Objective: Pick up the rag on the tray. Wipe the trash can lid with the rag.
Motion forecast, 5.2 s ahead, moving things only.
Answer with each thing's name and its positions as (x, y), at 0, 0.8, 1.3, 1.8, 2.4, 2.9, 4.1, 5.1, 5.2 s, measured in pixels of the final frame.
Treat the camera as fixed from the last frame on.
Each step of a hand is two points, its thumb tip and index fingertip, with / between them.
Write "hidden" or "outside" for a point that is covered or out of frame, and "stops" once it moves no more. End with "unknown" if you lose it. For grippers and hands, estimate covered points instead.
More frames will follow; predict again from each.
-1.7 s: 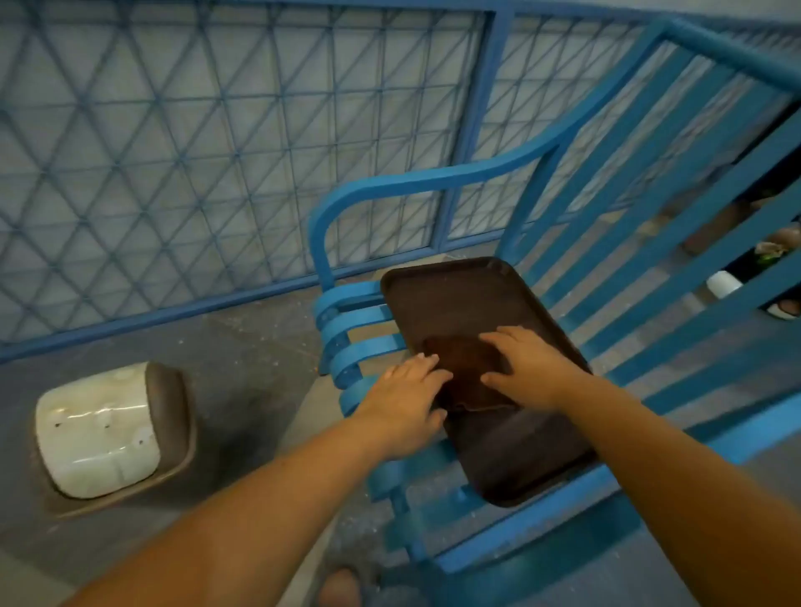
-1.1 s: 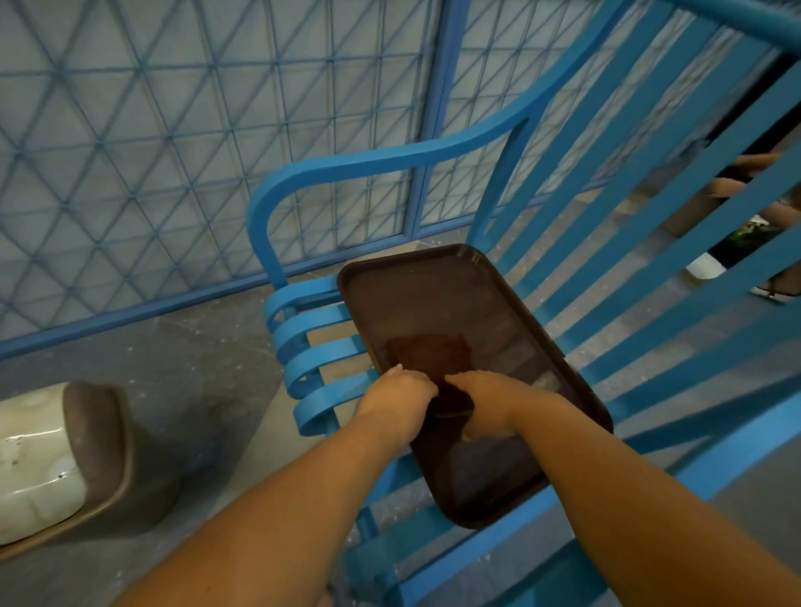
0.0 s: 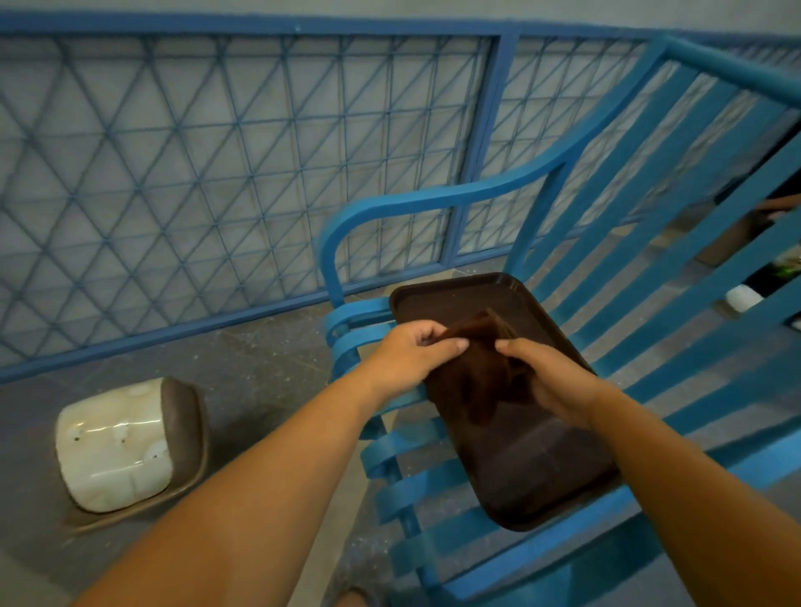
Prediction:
dark brown rag: (478, 363) (106, 429) (160, 456) (211, 413) (186, 429) (196, 460) (146, 440) (138, 442) (145, 448)
small brown trash can with cream lid: (131, 448) (131, 448) (131, 448) (131, 448) (133, 456) (126, 496) (92, 503) stops
left hand: (463, 346)/(457, 350) (77, 397)/(90, 377) (79, 441)/(81, 438) (56, 429)/(50, 411) (54, 455)/(52, 439) (52, 498)/(51, 474) (114, 487)/(77, 435) (120, 490)/(87, 434) (120, 492)/(89, 435)
right hand: (492, 349)/(478, 350) (115, 412)/(134, 379) (157, 435)/(167, 431) (206, 398)/(230, 394) (175, 416)/(187, 415) (188, 450)/(199, 449) (137, 468)/(130, 422) (135, 462)/(118, 427) (157, 475)/(130, 440)

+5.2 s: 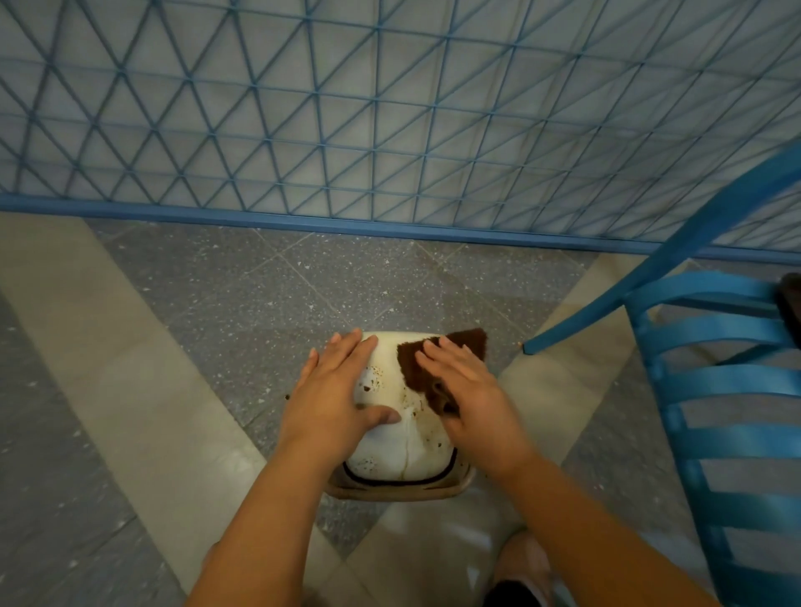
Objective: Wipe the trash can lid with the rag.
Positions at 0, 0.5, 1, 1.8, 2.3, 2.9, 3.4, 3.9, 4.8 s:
dark brown rag: (438, 367) (432, 360) (400, 360) (458, 378) (466, 362) (467, 403) (442, 384) (463, 392) (440, 442)
small brown trash can with cream lid: (396, 414) (396, 414) (381, 414) (394, 414) (398, 410) (386, 412) (365, 405) stops
left hand: (402, 406)/(374, 324) (404, 406)/(372, 323) (383, 409)/(340, 324) (390, 414)/(353, 327) (381, 405)/(357, 317) (425, 435)/(432, 339) (422, 421)/(423, 329) (428, 422)/(425, 325) (421, 421)/(441, 345)
right hand: (436, 401)/(418, 349) (425, 390)/(408, 337) (368, 387)/(353, 332) (458, 407)/(440, 351) (455, 354)/(454, 329) (463, 398)/(461, 373) (431, 391)/(446, 354) (456, 390)/(454, 366) (434, 469)/(432, 419)

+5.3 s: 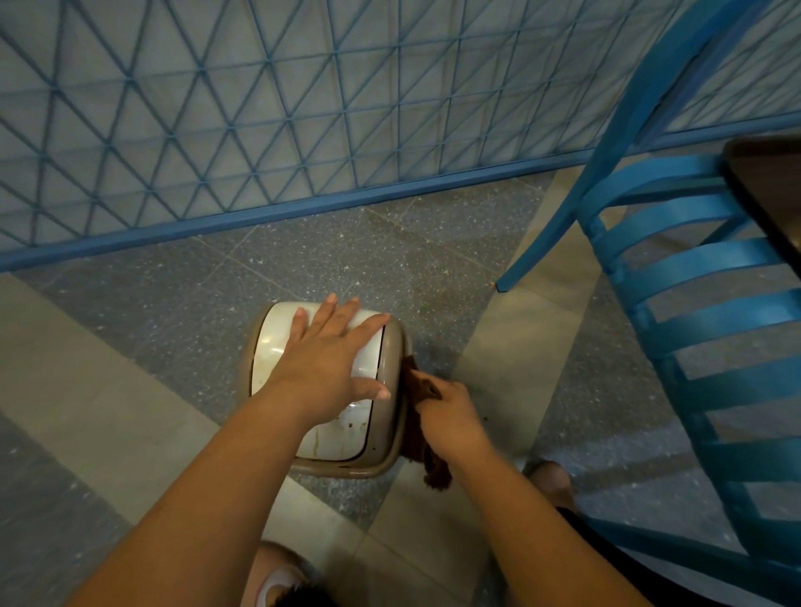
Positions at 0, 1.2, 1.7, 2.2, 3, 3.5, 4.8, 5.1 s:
dark brown rag: (421, 419) (382, 432) (378, 373) (384, 359) (396, 406) (396, 468) (381, 440) (386, 421)
small brown trash can with cream lid: (325, 388) (319, 375) (302, 376) (302, 376) stops
left hand: (389, 384)/(388, 303) (363, 389)/(385, 310) (359, 396)/(360, 306) (363, 404)/(362, 304) (361, 407)/(364, 305) stops
right hand: (416, 391)/(393, 376) (386, 453)/(376, 408) (360, 386)/(374, 340) (376, 374)/(385, 330) (401, 366)/(392, 379) (389, 422)/(372, 424) (392, 399)/(382, 392) (387, 384)/(382, 380)

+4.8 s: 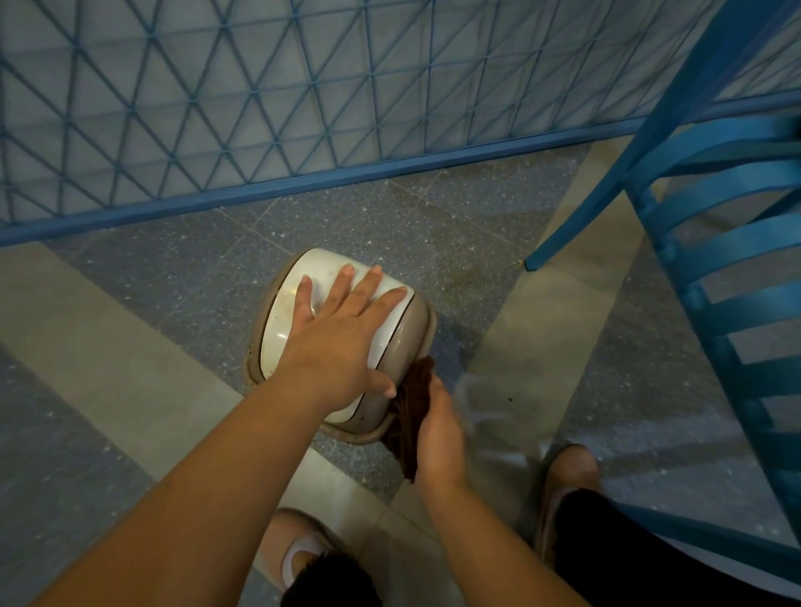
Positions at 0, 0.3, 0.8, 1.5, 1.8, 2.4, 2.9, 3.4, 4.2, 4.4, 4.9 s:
dark brown rag: (411, 415) (416, 396) (416, 398) (394, 445) (438, 404) (439, 400) (437, 375) (424, 350) (449, 387) (440, 388) (427, 318)
left hand: (397, 382)/(403, 277) (397, 382)/(403, 277) (398, 382)/(403, 275) (401, 382)/(402, 275) (404, 362)/(389, 259) (393, 354)/(385, 255) (392, 356)/(385, 254) (392, 355)/(386, 255) (414, 354)/(392, 241) (416, 352)/(397, 251) (414, 348)/(395, 249)
right hand: (423, 375)/(412, 368) (417, 359)/(412, 355) (408, 362)/(412, 365) (396, 399)/(395, 403) (429, 361)/(425, 369) (433, 382)/(435, 370) (438, 357)/(438, 349) (415, 375)/(416, 345) (448, 403)/(443, 369) (441, 400)/(431, 369) (433, 336)/(418, 310)

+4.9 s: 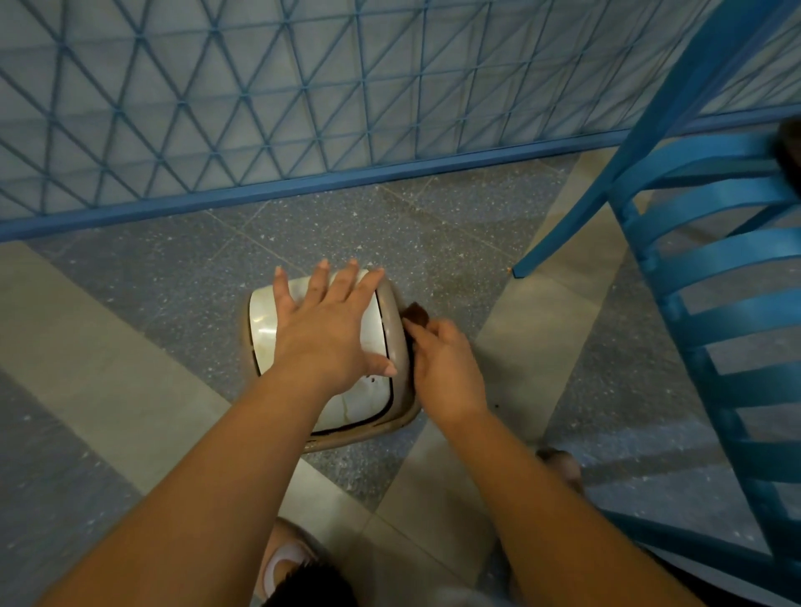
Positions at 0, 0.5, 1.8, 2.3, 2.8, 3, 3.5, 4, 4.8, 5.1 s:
dark brown rag: (413, 325) (413, 324) (414, 379) (420, 393) (343, 345) (389, 387) (419, 369) (414, 390) (389, 367) (301, 395)
small brown trash can with cream lid: (330, 358) (332, 359) (320, 384) (320, 404) (318, 406) (325, 406) (324, 404) (327, 405) (311, 406) (318, 403)
left hand: (399, 356)/(381, 257) (400, 355)/(380, 256) (375, 346)/(356, 269) (351, 333)/(316, 277) (331, 368)/(320, 290) (330, 368)/(321, 288) (330, 368)/(322, 288) (330, 368)/(320, 288) (272, 349)/(274, 315) (261, 382)/(277, 326)
right hand: (418, 343)/(404, 317) (420, 335)/(406, 317) (423, 393)/(418, 370) (426, 387)/(428, 365) (349, 362)/(342, 337) (393, 395)/(389, 373) (424, 367)/(423, 345) (424, 410)/(420, 395) (388, 372)/(391, 340) (299, 425)/(283, 393)

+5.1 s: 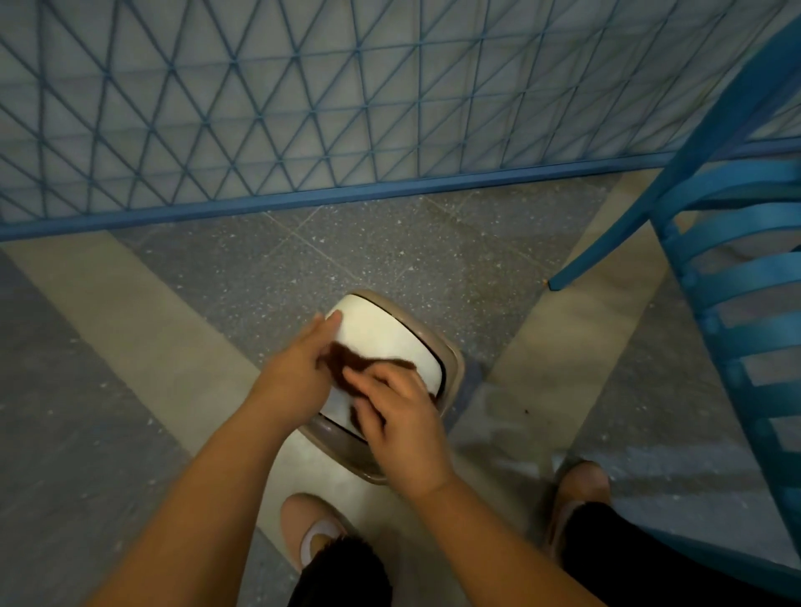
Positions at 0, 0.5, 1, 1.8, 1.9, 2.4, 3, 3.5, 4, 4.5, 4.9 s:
dark brown rag: (363, 372) (382, 412) (423, 348) (440, 421) (455, 418) (455, 407) (462, 369) (432, 440) (452, 408) (401, 408) (399, 429)
small brown trash can with cream lid: (373, 383) (375, 382) (374, 385) (378, 385) (376, 383) (381, 384) (378, 384) (377, 386) (380, 395) stops
left hand: (326, 360)/(341, 312) (337, 351)/(340, 307) (380, 356)/(360, 289) (382, 353)/(361, 288) (385, 354)/(361, 287) (402, 374)/(352, 284) (399, 368)/(352, 282) (403, 365)/(351, 286) (363, 403)/(342, 329) (336, 372)/(346, 329) (371, 384)/(344, 326)
right hand: (360, 397)/(348, 368) (396, 427)/(381, 405) (432, 373)/(422, 349) (449, 432)/(438, 407) (462, 409)/(461, 383) (462, 398)/(461, 373) (464, 372)/(467, 345) (437, 444)/(426, 413) (460, 387)/(460, 362) (414, 427)/(400, 402) (412, 451)/(393, 426)

